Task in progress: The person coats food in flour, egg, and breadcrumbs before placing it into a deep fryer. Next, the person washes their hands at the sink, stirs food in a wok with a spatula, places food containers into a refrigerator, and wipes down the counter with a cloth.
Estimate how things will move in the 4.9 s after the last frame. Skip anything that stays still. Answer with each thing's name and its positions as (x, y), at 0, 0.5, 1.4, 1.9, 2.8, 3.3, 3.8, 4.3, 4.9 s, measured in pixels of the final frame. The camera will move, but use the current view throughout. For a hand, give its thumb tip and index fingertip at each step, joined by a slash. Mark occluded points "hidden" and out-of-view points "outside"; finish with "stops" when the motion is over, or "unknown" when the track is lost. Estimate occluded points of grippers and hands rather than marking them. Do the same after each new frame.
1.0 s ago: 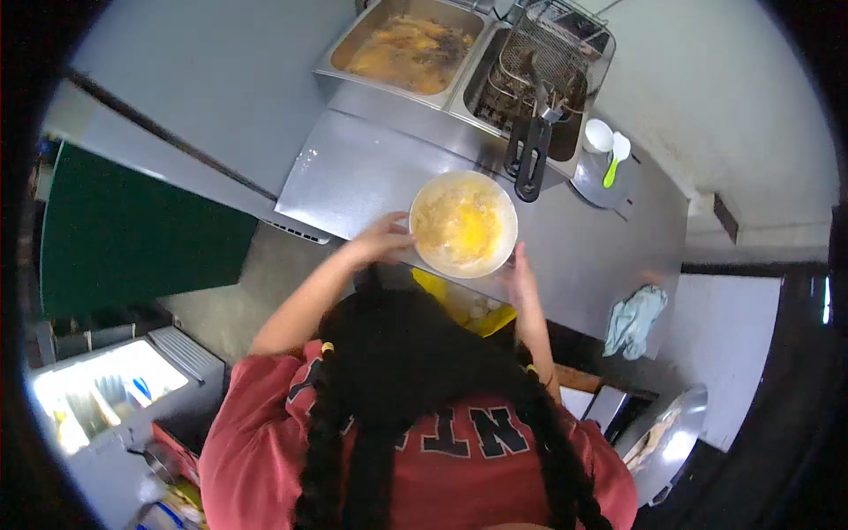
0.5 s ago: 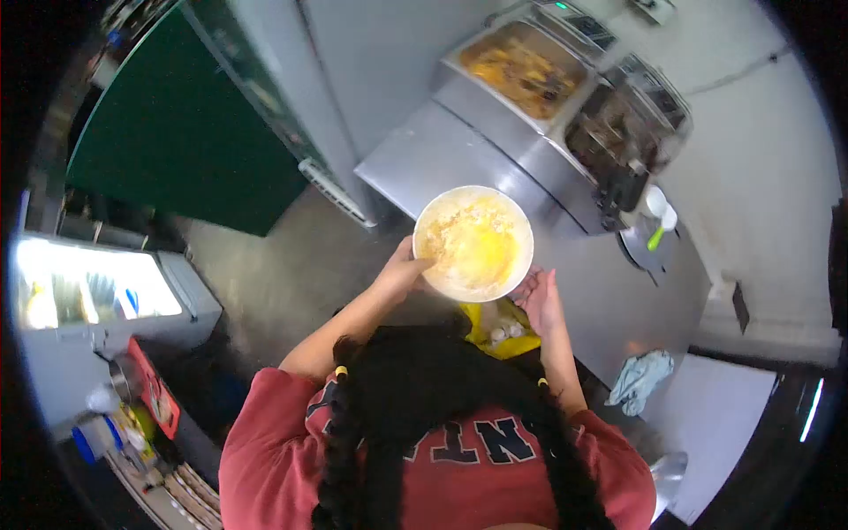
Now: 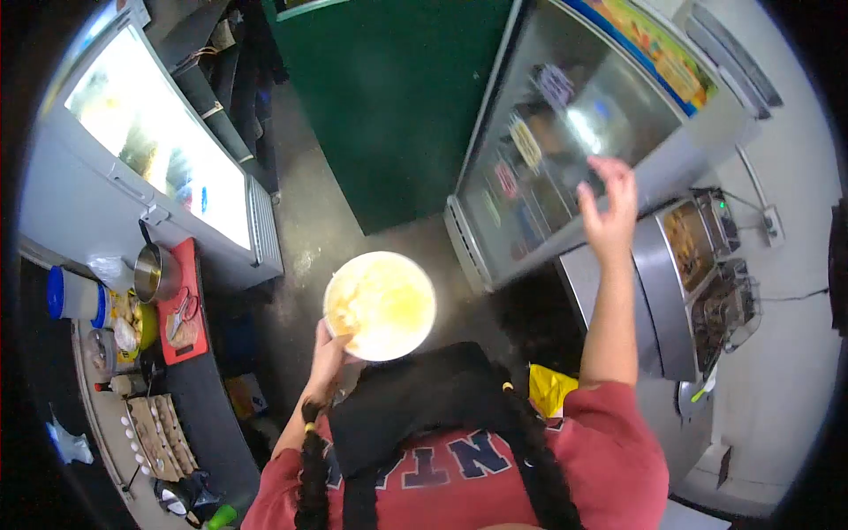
white bowl of yellow food: (380, 306) (280, 203) (271, 114) outside (574, 31) outside hidden hidden hidden
glass refrigerator door with colorful banner: (567, 143) (559, 129) (490, 118) (516, 272) (568, 342) (505, 308) (537, 128) stops
left hand: (353, 330)/(344, 311) (277, 257)/(270, 246) (276, 173)/(281, 164) (375, 90)/(390, 88) (598, 47)/(592, 56) (419, 153)/(407, 168) (425, 107)/(434, 125) (427, 241)/(426, 235) (513, 348)/(513, 346)
right hand: (588, 184)/(597, 158) outside outside (243, 72)/(300, 70) (196, 73)/(266, 163) outside unknown

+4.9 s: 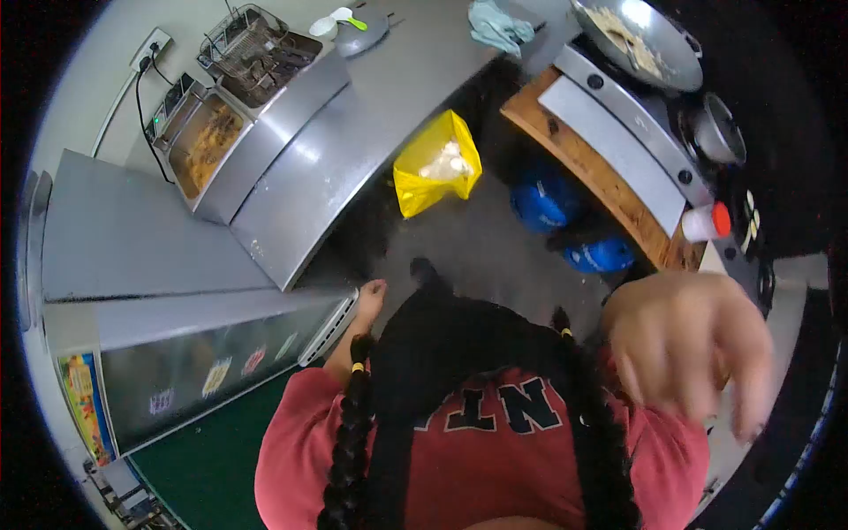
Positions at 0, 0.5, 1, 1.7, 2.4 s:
light blue cloth: (498, 26) (498, 26) (487, 20) (311, 139) (285, 300)
left hand: (384, 282)/(383, 280) (374, 151)/(377, 146) (379, 111)/(379, 108) (324, 234)/(323, 231) (337, 307)/(338, 303)
right hand: (756, 378)/(725, 415) (476, 72)/(477, 58) (466, 24)/(473, 13) (298, 167)/(280, 140) (269, 261)/(258, 279)

